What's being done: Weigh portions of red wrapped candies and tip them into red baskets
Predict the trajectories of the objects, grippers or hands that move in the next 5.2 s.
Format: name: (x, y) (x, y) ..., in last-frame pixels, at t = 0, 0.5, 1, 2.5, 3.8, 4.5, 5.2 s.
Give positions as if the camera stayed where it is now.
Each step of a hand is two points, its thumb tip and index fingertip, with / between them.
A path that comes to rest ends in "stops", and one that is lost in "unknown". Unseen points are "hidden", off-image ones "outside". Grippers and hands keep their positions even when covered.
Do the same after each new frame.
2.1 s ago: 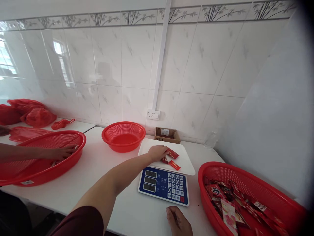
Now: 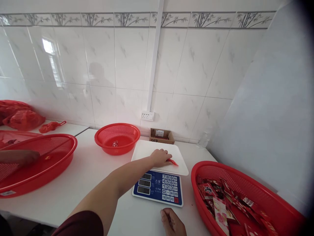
handful of dark red candies: (162, 158) (149, 142) (117, 139) hidden hidden hidden hidden
pair of red candy packets: hidden hidden hidden hidden (220, 206) (211, 170) (164, 152)
left hand: (173, 165)/(170, 160) (154, 145)/(152, 142) (126, 136)/(125, 132) unknown

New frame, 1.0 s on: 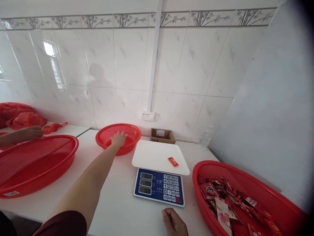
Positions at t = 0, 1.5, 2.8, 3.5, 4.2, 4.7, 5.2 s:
pair of red candy packets: hidden hidden (222, 206) (212, 169) (165, 152) (162, 154) (162, 154)

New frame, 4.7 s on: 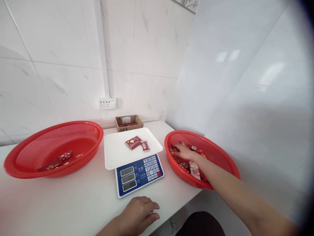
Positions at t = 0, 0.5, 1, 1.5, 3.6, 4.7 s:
small red wrapped candies: hidden (190, 159) (178, 152) (183, 138) (134, 151) (134, 151)

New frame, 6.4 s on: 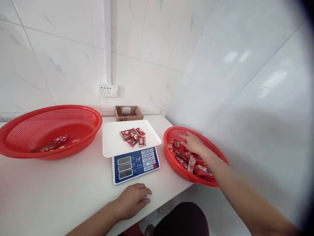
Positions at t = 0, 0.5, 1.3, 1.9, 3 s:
bright red wrapped candy: hidden (172, 147) (185, 135) (162, 132) (144, 136)
right hand: (180, 142)/(176, 135) (176, 152)/(172, 150) (185, 137)/(181, 133) (162, 130)/(160, 125) (182, 154)/(180, 147)

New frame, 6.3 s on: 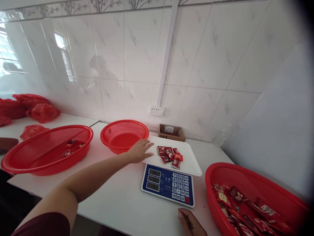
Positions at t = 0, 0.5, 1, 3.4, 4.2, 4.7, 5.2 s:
pair of red candy packets: (166, 154) (170, 154) (145, 132) hidden hidden hidden hidden
bunch of red and pink candies: hidden hidden hidden hidden hidden (221, 191) (243, 190)
left hand: (153, 154)/(154, 144) (174, 161)/(174, 152) (147, 133)/(149, 131) (159, 186)/(164, 185) (171, 218)/(175, 221) (170, 220)/(174, 223) (170, 221)/(174, 225)

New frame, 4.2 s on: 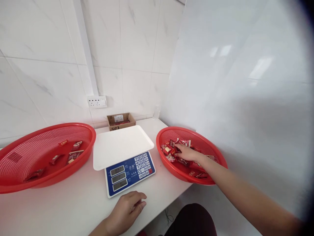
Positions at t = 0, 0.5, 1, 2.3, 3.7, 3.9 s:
bunch of red and pink candies: hidden (167, 150) (175, 143) (131, 142) (122, 144) (125, 143)
left hand: (144, 202)/(147, 201) (144, 204)/(147, 202) (144, 204)/(148, 203) (145, 210)/(148, 205) stops
right hand: (176, 155)/(172, 144) (167, 160)/(162, 150) (178, 144)/(177, 142) (136, 138)/(137, 138) (120, 153)/(119, 147) (132, 145)/(129, 137)

